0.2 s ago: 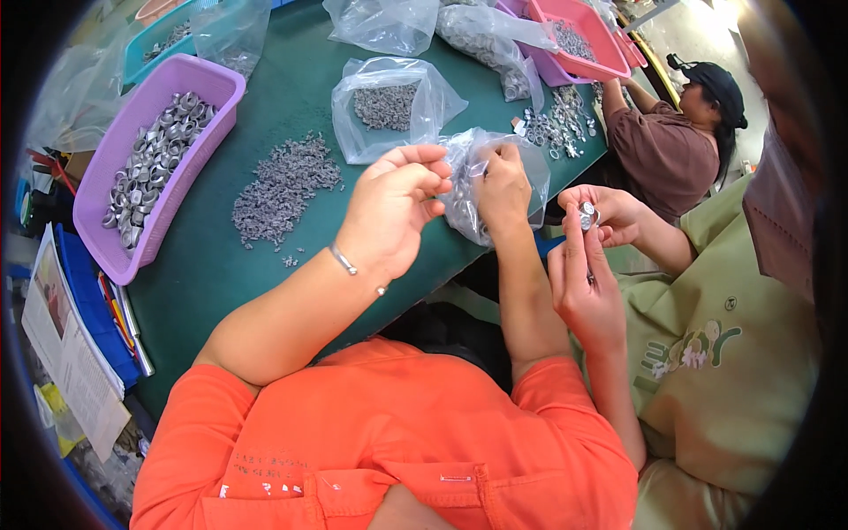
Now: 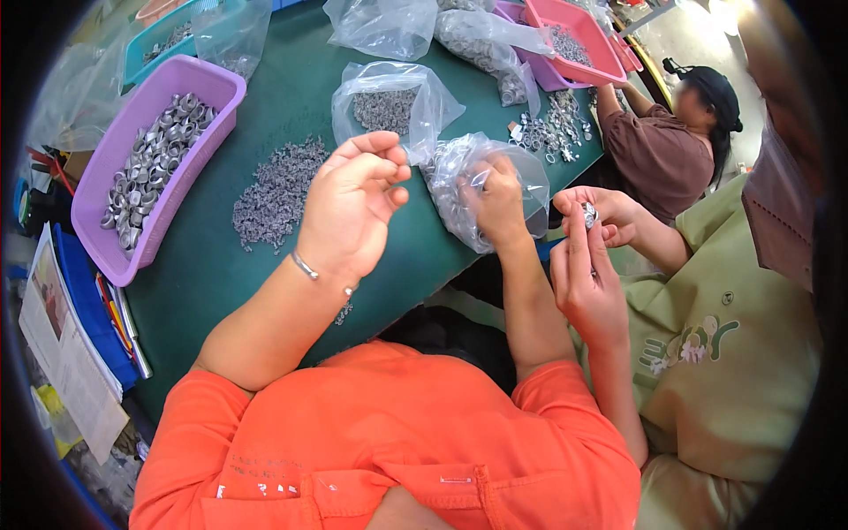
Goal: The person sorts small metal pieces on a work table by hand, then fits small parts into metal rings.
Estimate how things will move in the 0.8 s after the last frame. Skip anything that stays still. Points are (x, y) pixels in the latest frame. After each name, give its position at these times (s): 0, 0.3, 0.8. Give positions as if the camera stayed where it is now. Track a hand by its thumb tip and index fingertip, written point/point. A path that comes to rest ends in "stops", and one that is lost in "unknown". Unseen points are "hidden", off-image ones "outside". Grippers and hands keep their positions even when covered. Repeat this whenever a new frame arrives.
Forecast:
silver metal ring: hidden (495, 199) (520, 211)
left hand: (388, 165)/(392, 140) (310, 171)/(311, 141) (425, 454)/(465, 446)
right hand: (469, 172)/(474, 163) (487, 192)/(491, 179) (519, 207)/(519, 194)

